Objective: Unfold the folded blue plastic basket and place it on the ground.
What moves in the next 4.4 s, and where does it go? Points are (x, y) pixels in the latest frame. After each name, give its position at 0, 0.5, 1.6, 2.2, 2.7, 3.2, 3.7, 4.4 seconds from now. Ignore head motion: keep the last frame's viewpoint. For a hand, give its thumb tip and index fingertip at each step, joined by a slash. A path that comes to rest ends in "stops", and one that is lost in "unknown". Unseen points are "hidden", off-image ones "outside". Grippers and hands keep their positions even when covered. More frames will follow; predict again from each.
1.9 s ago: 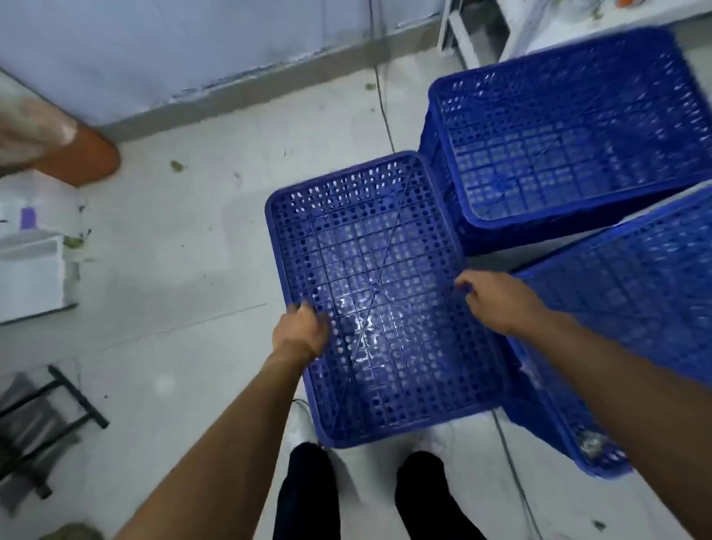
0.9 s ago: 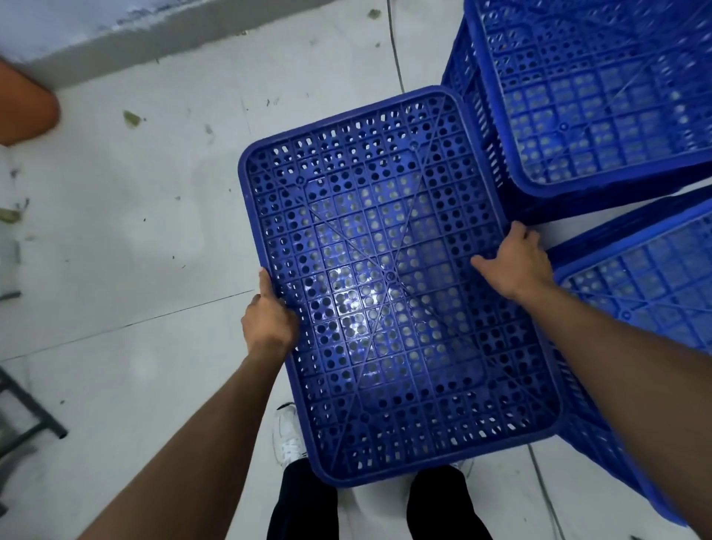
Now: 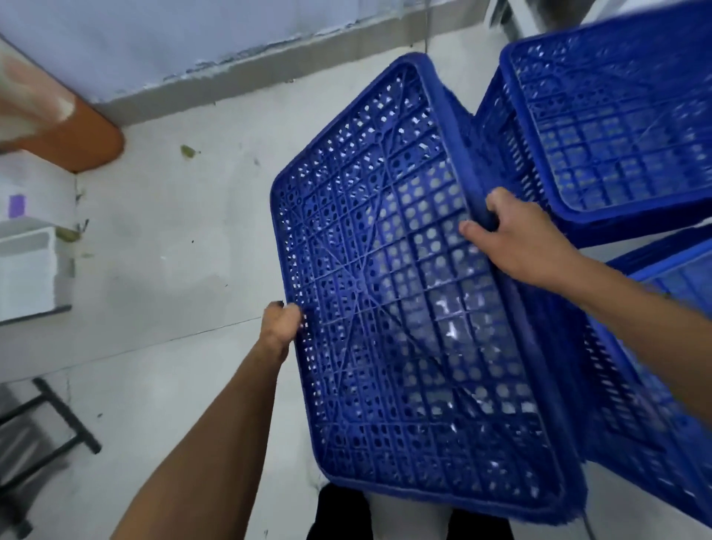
dark blue plastic basket: (412, 295) (403, 298) (423, 307) (407, 307) (348, 308) (354, 330) (365, 325) (335, 284)
left hand: (296, 311)/(298, 312) (347, 265)/(340, 253) (319, 291)/(311, 293) (367, 290)/(356, 259) (407, 305)/(347, 280) (266, 300)/(242, 292) (254, 320)/(246, 320) (240, 324)/(234, 323)
right hand: (461, 222)/(494, 229) (360, 240)/(384, 227) (520, 235)/(516, 273) (491, 246)/(484, 269) (374, 257)/(402, 295) (459, 304)/(474, 278) (479, 274)/(493, 267) (439, 218)/(454, 218)

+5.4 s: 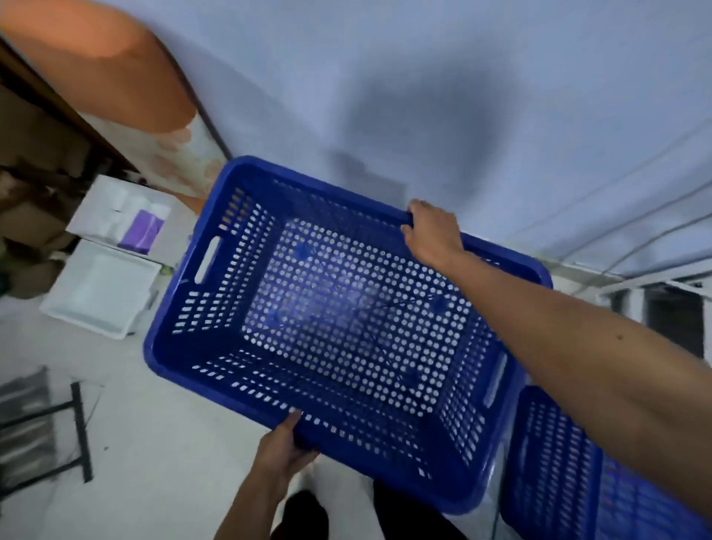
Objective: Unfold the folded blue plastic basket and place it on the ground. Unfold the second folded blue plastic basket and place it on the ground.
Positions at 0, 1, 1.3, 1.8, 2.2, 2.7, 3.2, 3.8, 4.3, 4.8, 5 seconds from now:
dark blue plastic basket: (345, 323) (360, 293) (368, 290) (367, 292) (364, 288) (364, 264) stops
left hand: (307, 410)/(305, 422) (337, 335)/(336, 339) (352, 331)/(355, 337) (351, 327)/(354, 340) (350, 314)/(364, 353) (340, 296)/(345, 315) (424, 266)/(396, 289) outside outside outside outside
right hand: (406, 224)/(411, 222) (398, 203)/(403, 196) (404, 206)/(407, 197) (400, 214)/(402, 191) (399, 215)/(403, 192) (442, 234)/(443, 207) (596, 348)/(597, 298) outside outside outside outside

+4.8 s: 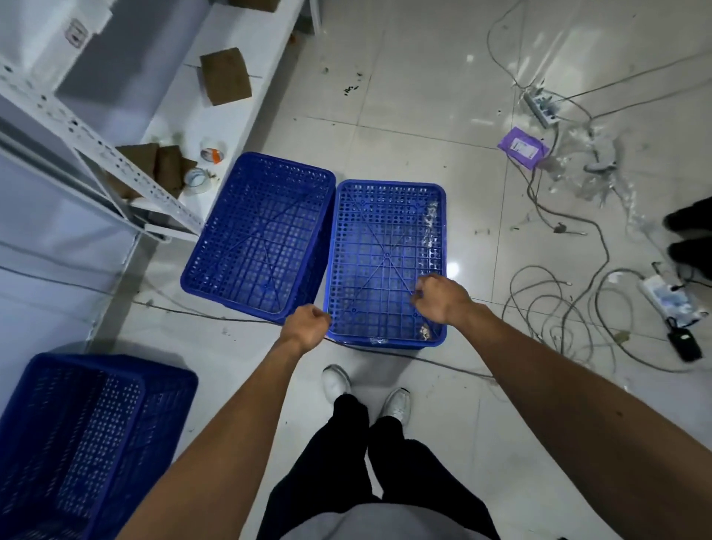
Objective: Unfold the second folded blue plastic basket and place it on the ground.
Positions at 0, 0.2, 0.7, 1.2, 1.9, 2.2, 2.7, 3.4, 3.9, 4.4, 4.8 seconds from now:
bright blue plastic basket: (386, 262) (386, 262) (386, 262) (384, 263) (392, 269) (418, 272) (462, 280) (453, 279) (439, 272) (414, 275) (429, 282)
left hand: (328, 315)/(327, 323) (330, 290)/(329, 300) (337, 272)/(336, 279) (338, 281)/(325, 268) (337, 285)/(335, 288) (366, 286)/(361, 288) (407, 288)/(405, 291) (449, 280)/(432, 265) (459, 274)/(437, 253) (388, 260)/(372, 255) (385, 260)/(378, 263)
right hand: (413, 294)/(418, 292) (417, 284)/(426, 284) (435, 283)/(439, 282) (436, 278)/(446, 275) (447, 275)/(453, 275) (480, 271)/(484, 273) (526, 274)/(532, 278) (504, 272)/(517, 272) (448, 255)/(454, 258) (463, 280)/(475, 274) (480, 250)/(485, 266)

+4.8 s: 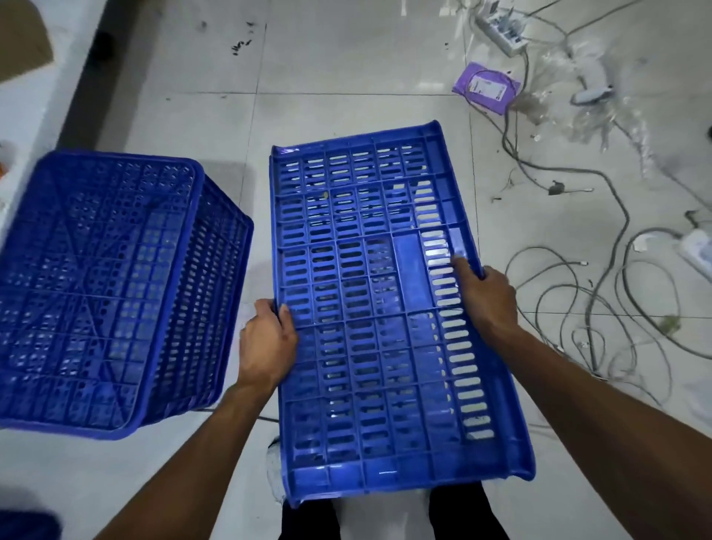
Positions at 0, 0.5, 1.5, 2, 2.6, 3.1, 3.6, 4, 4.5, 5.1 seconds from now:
bright blue plastic basket: (384, 312) (405, 294) (408, 297) (365, 302) (316, 304) (338, 310) (375, 321) (384, 315) (381, 311) (380, 305)
left hand: (282, 304)/(274, 311) (315, 284)/(302, 289) (485, 329)/(452, 285) (427, 333)/(374, 283) (245, 311)/(240, 298) (247, 304)/(237, 284) (270, 324)/(268, 307) (290, 331)/(285, 327) (292, 347)/(277, 337) (291, 411)/(264, 411)
right hand: (456, 254)/(470, 280) (485, 255)/(493, 280) (477, 270)/(475, 293) (400, 269)/(424, 295) (374, 335)/(395, 329) (435, 340)/(444, 308) (482, 284)/(496, 296) (482, 303)/(496, 318) (469, 306)/(489, 313) (448, 240)/(460, 227)

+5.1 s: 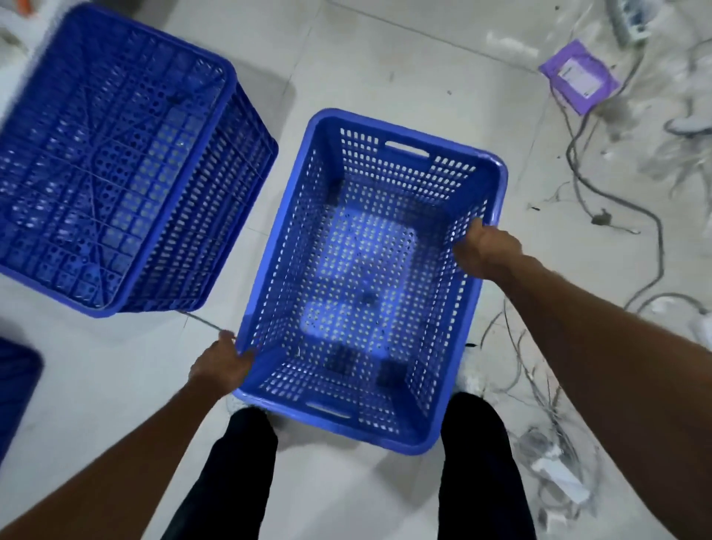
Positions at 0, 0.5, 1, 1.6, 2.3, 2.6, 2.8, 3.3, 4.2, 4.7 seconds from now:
bright blue plastic basket: (367, 284) (376, 272) (371, 279) (363, 289) (244, 450) outside outside outside outside outside
left hand: (252, 351)/(228, 341) (320, 400)/(322, 416) (312, 412)/(310, 422) (272, 408)/(261, 424) outside outside unknown
right hand: (458, 244)/(478, 234) (433, 195)/(436, 172) (422, 187)/(418, 156) (440, 164)/(448, 148) (404, 153)/(432, 138) (169, 227)/(238, 197) outside outside outside outside

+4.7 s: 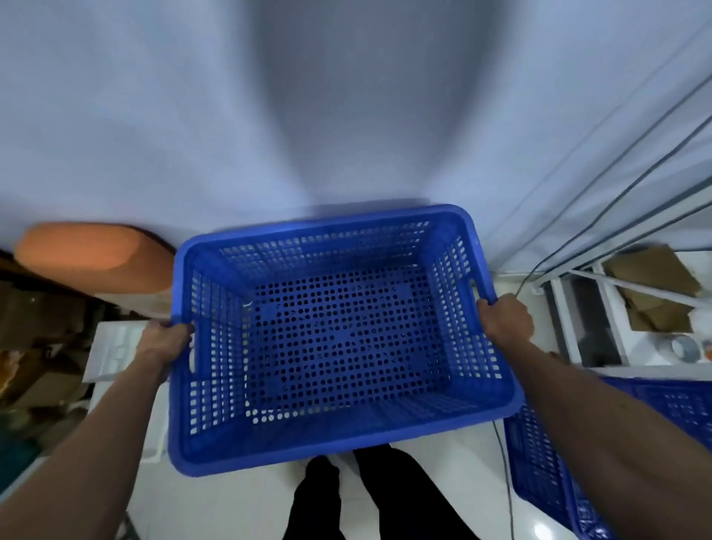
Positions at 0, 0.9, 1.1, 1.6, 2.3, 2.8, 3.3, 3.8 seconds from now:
bright blue plastic basket: (342, 337) (333, 311) (331, 309) (337, 315) (345, 321) (343, 310) stops
left hand: (192, 328)/(188, 332) (218, 282)/(222, 292) (220, 281)/(221, 292) (227, 300)/(209, 291) (214, 359)/(205, 354) (214, 333)/(205, 330) (208, 386)/(195, 346) (210, 381)/(198, 346)
right hand: (480, 300)/(495, 313) (464, 309)/(473, 311) (462, 307)/(472, 308) (470, 323)/(481, 322) (476, 343)/(487, 339) (467, 330)/(483, 323) (473, 357)/(494, 345) (472, 362)/(487, 349)

